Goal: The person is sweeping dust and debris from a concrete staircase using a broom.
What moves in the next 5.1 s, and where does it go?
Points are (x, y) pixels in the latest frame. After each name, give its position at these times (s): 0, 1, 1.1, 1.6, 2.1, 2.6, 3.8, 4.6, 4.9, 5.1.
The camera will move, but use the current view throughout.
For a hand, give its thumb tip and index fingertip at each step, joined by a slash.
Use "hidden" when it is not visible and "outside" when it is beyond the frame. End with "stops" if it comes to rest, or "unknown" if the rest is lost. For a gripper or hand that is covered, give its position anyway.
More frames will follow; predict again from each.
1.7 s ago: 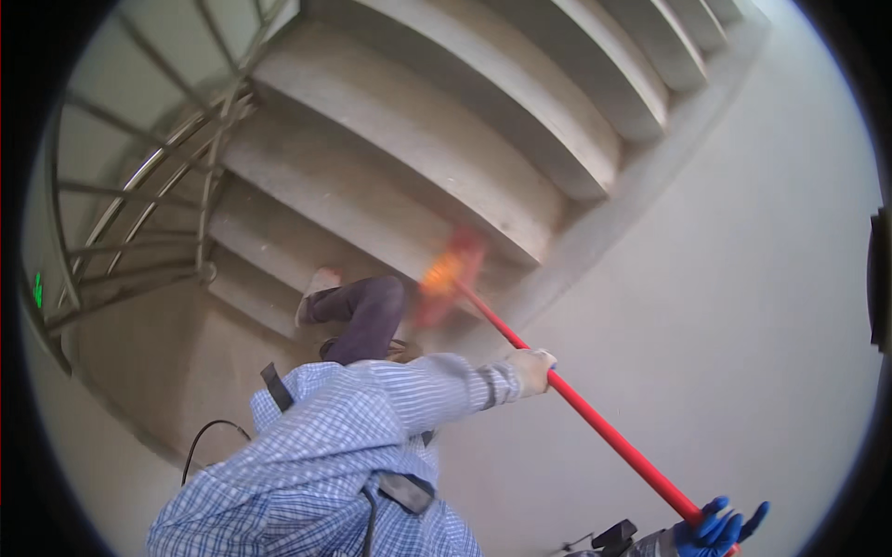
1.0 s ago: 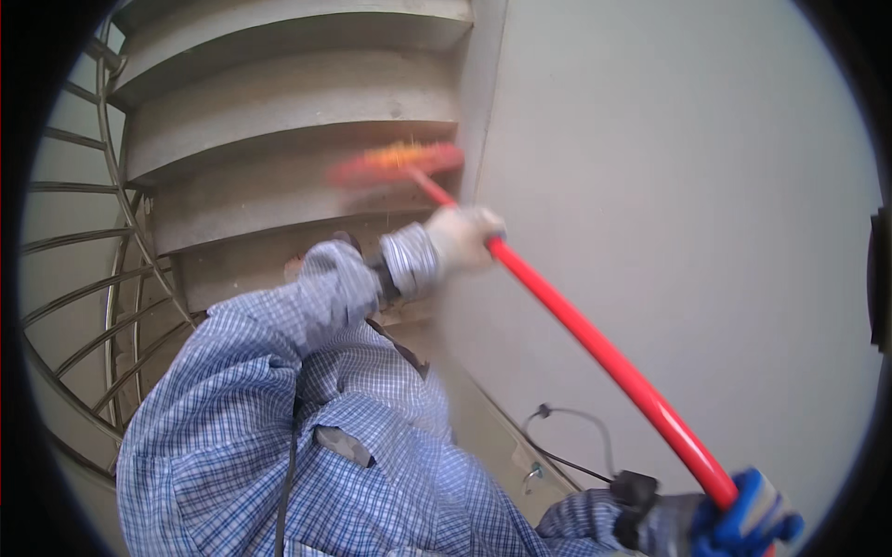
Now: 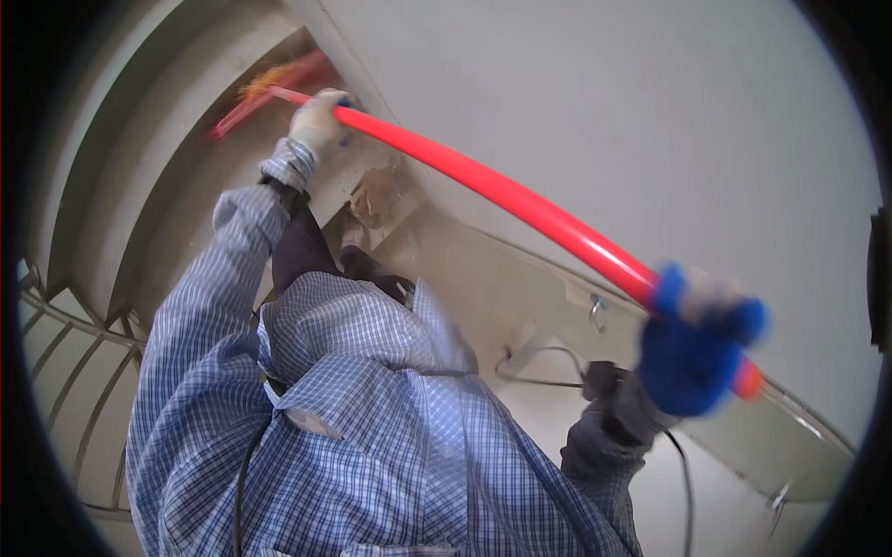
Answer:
red long-handled broom: (397, 138) (381, 188) (354, 193) (238, 316) (200, 333) (223, 314) (459, 258) (510, 298) (476, 289) (505, 313)
left hand: (365, 125)/(361, 122) (373, 204)/(364, 195) (363, 215)/(352, 206) (268, 292)/(263, 293) (226, 300)/(222, 301) (250, 286)/(241, 276) (437, 219)/(435, 209) (479, 255)/(475, 248) (435, 235)/(436, 231) (467, 259)/(469, 250)

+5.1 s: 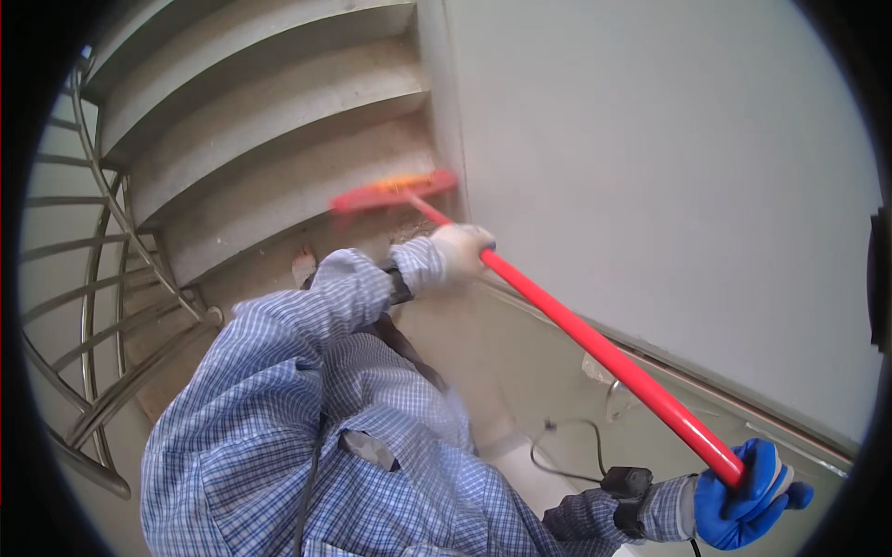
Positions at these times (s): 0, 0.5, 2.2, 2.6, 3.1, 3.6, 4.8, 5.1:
red long-handled broom: (509, 273) (557, 304) (348, 310) (356, 317) (318, 338) (273, 362) (215, 463) (234, 496)
left hand: (473, 252)/(478, 244) (481, 241)/(476, 237) (233, 514)/(243, 493) (344, 507)/(305, 496) (288, 527)/(281, 523) (202, 490)/(230, 507) outside outside
right hand: (777, 492)/(793, 487) (733, 455)/(753, 431) (368, 255)/(373, 245) (360, 264)/(361, 260) (330, 283)/(336, 273) (290, 302)/(289, 301) (214, 400)/(207, 378) (245, 440)/(240, 419)

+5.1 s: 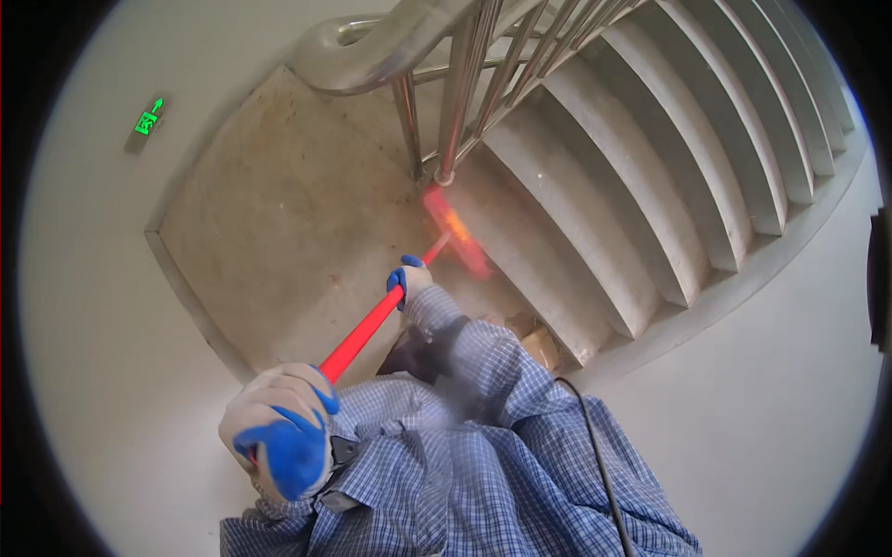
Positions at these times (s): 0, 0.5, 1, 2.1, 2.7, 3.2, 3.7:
red long-handled broom: (389, 304) (361, 285) (400, 261) (525, 359) (533, 390) (480, 479) (581, 404)
brown cardboard scrap: (539, 345) (539, 345) (539, 345) (539, 345) (531, 339) (555, 419) (555, 419)
left hand: (301, 439)/(299, 444) (253, 423)/(254, 408) (278, 352)/(298, 362) (514, 334)/(489, 347) (617, 459)/(589, 466) (527, 488)/(514, 490) (636, 434)/(620, 439)
right hand: (394, 273)/(406, 256) (374, 261)/(380, 244) (422, 236)/(423, 223) (522, 342)/(529, 340) (503, 360)/(504, 356) (461, 474)/(459, 469) (557, 382)/(560, 380)

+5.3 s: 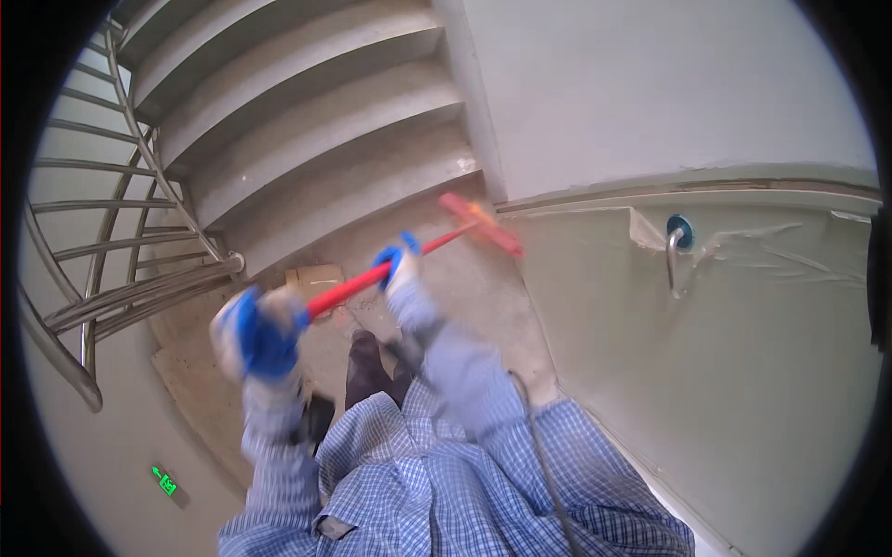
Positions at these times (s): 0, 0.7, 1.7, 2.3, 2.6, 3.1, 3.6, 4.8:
red long-handled broom: (374, 276) (414, 283) (267, 414) (235, 418) (248, 398) (161, 424) (152, 429) (274, 498)
brown cardboard scrap: (315, 284) (315, 284) (315, 284) (315, 284) (315, 284) (192, 393) (153, 436) (125, 423)
left hand: (271, 313)/(281, 303) (321, 313)/(329, 325) (220, 455)/(229, 457) (185, 439)/(192, 440) (210, 407)/(213, 407) (135, 449)/(140, 453) (128, 451)/(134, 456) (256, 492)/(264, 487)
right hand: (396, 243)/(397, 237) (426, 259)/(427, 262) (288, 385)/(293, 388) (271, 397)/(270, 394) (269, 389)/(270, 388) (179, 397)/(180, 386) (166, 408)/(165, 402) (287, 509)/(280, 502)

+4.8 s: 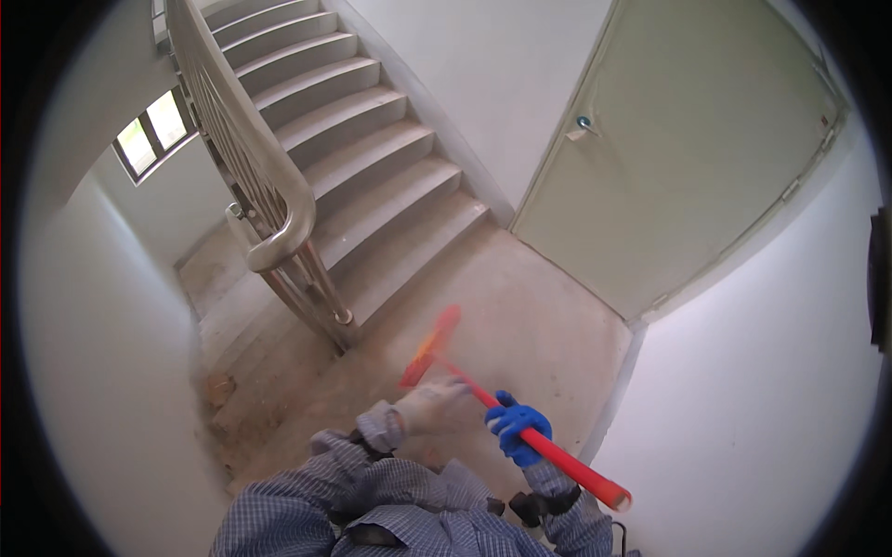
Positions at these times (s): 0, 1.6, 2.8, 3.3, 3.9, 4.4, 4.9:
red long-handled broom: (491, 402) (527, 176) (570, 245) (647, 288) (668, 321) (688, 379) (615, 372)
left hand: (462, 422)/(472, 391) (518, 202)/(516, 202) (541, 263)/(540, 262) (626, 305)/(624, 304) (645, 332)/(644, 329) (642, 403)/(645, 404) (581, 389)/(582, 387)
right hand: (513, 404)/(501, 399) (577, 151)/(576, 150) (615, 229)/(617, 226) (684, 284)/(683, 278) (703, 335)/(703, 338) (753, 360)/(762, 360) (648, 366)/(656, 359)

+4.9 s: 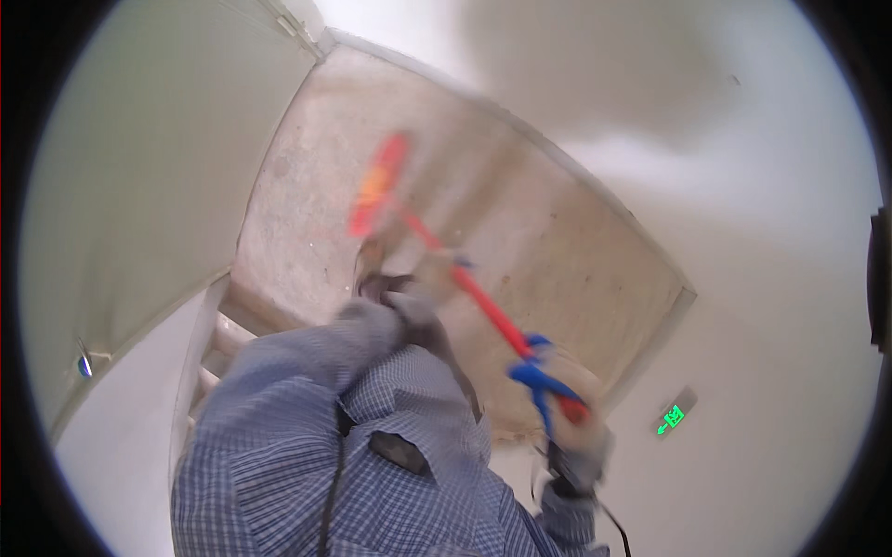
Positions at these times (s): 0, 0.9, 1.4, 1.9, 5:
red long-handled broom: (466, 283) (363, 335) (419, 314) (511, 301) (646, 274)
left hand: (466, 266)/(463, 264) (366, 317)/(362, 313) (434, 287)/(433, 278) (511, 258)/(505, 259) (594, 233)/(592, 230)
right hand: (514, 380)/(504, 363) (417, 418)/(398, 405) (485, 498)/(486, 502) (511, 424)/(496, 402) (696, 335)/(703, 327)

